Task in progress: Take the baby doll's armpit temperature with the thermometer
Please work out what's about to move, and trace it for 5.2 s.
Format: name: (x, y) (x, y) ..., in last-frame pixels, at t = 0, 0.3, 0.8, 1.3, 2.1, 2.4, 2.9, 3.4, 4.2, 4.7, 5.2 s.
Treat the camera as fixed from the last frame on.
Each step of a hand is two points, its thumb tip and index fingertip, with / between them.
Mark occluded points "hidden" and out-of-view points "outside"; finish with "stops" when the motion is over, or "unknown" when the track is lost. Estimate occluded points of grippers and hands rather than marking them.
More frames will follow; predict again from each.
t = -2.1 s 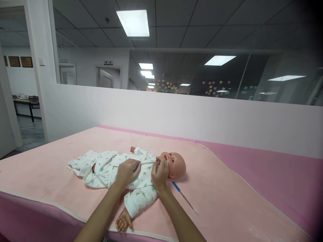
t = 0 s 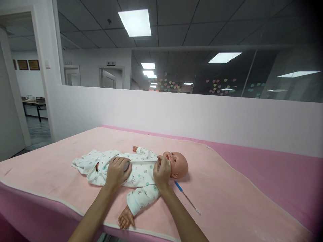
glass thermometer with blue tip: (187, 197) (187, 197) (187, 197) (187, 197) (187, 198) (187, 198) (163, 164) (150, 158) hidden hidden hidden
baby doll: (141, 171) (141, 171) (141, 171) (141, 171) (141, 171) (141, 171) (141, 171) (141, 171) (134, 170) (136, 170) (137, 169)
left hand: (130, 164)/(130, 163) (129, 163)/(131, 163) (129, 165)/(132, 162) (129, 166)/(131, 162) (137, 152)/(138, 152) (154, 165)/(156, 162) (148, 150)/(149, 152) (146, 148)/(148, 152) (145, 153)/(147, 150) (147, 156)/(148, 150) (151, 160)/(147, 152)
right hand: (159, 161)/(157, 157) (159, 161)/(156, 158) (159, 162)/(156, 158) (159, 162)/(156, 158) (175, 174)/(172, 168) (193, 205)/(190, 207) (168, 165)/(165, 168) (154, 162)/(151, 164) (151, 164)/(150, 166) (154, 164)/(151, 164) (183, 154)/(179, 152)

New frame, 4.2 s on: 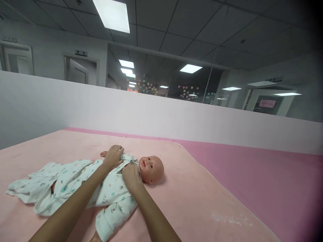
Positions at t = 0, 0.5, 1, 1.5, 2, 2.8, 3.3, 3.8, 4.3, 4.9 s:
baby doll: (107, 182) (109, 182) (109, 182) (109, 183) (109, 181) (110, 182) (112, 180) stops
left hand: (122, 158)/(124, 154) (124, 162)/(124, 154) (127, 165)/(124, 157) (127, 164)/(123, 157) (127, 163)/(123, 157) (127, 163)/(124, 157) (126, 173)/(129, 162) (124, 161)/(127, 166) (124, 160)/(127, 157) (129, 167)/(129, 159)
right hand: (128, 169)/(126, 171) (131, 170)/(128, 169) (159, 156)/(156, 153) (157, 160)/(154, 151) (157, 157)/(149, 159) (155, 157)/(148, 157) (153, 160)/(151, 152) (155, 159)/(153, 154) (133, 164)/(131, 170) (159, 156)/(152, 158)

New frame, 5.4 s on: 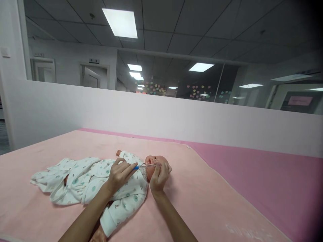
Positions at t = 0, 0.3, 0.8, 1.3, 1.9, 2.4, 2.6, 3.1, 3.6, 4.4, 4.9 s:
glass thermometer with blue tip: (148, 165) (153, 159) (174, 204) (172, 202) stops
left hand: (135, 168)/(138, 164) (138, 165)/(139, 153) (136, 172)/(144, 165) (135, 172)/(142, 164) (135, 169)/(141, 162) (135, 168)/(141, 162) (135, 167)/(140, 160) (135, 167)/(140, 162) (135, 166)/(140, 164) (136, 167)/(141, 165) (129, 175)/(132, 167)
right hand: (159, 164)/(153, 165) (169, 162)/(163, 161) (185, 208)/(183, 212) (140, 171)/(136, 170) (140, 169)/(137, 170) (140, 168)/(137, 167) (140, 168)/(136, 166) (139, 169)/(135, 166) (140, 168)/(135, 167) (142, 168)/(139, 167) (137, 171)/(132, 166)

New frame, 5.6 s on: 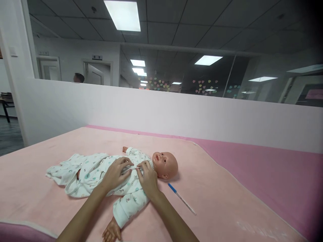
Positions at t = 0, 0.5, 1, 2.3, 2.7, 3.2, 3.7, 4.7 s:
left hand: (130, 169)/(135, 165) (130, 169)/(134, 165) (130, 169)/(133, 168) (132, 167)/(131, 170) (132, 165)/(132, 170) (133, 170)/(135, 167) (120, 174)/(122, 169) (117, 171)/(122, 169)
right hand: (138, 168)/(137, 167) (139, 167)/(138, 168) (139, 166)/(138, 169) (139, 166)/(138, 169) (139, 167)/(138, 169) (140, 166)/(138, 167) (130, 168)/(127, 167) (124, 167)/(123, 169)

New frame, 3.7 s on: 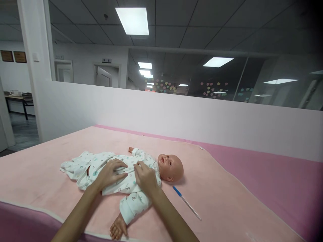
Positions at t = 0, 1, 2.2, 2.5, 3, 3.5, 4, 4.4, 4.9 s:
left hand: (127, 173)/(128, 168) (124, 171)/(129, 169) (122, 171)/(126, 169) (125, 170)/(128, 168) (125, 169)/(127, 168) (125, 167)/(128, 164) (121, 160)/(115, 170) (113, 158)/(110, 161) (137, 165)/(137, 168)
right hand: (136, 168)/(134, 167) (130, 167)/(130, 169) (130, 167)/(130, 168) (131, 166)/(131, 168) (133, 166)/(131, 167) (134, 165)/(131, 163) (135, 165)/(131, 164) (142, 182)/(137, 178) (193, 209)/(193, 215)

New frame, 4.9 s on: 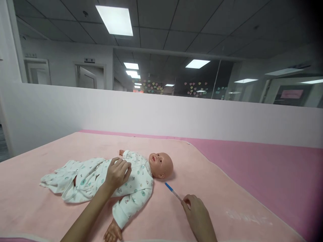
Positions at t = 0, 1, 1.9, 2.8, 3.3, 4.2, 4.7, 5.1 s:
glass thermometer with blue tip: (178, 197) (176, 136) (201, 189) (183, 198) (175, 202) stops
left hand: (128, 166)/(129, 169) (134, 166)/(137, 167) (135, 167)/(135, 172) (140, 169)/(141, 164) (142, 166)/(144, 167) (140, 166)/(142, 165) (140, 165)/(141, 165) (129, 168)/(132, 167)
right hand: (183, 200)/(184, 205) (181, 133)/(178, 138) (201, 176)/(197, 183) (160, 180)/(156, 183) (147, 170)/(141, 164) (145, 168)/(140, 161) stops

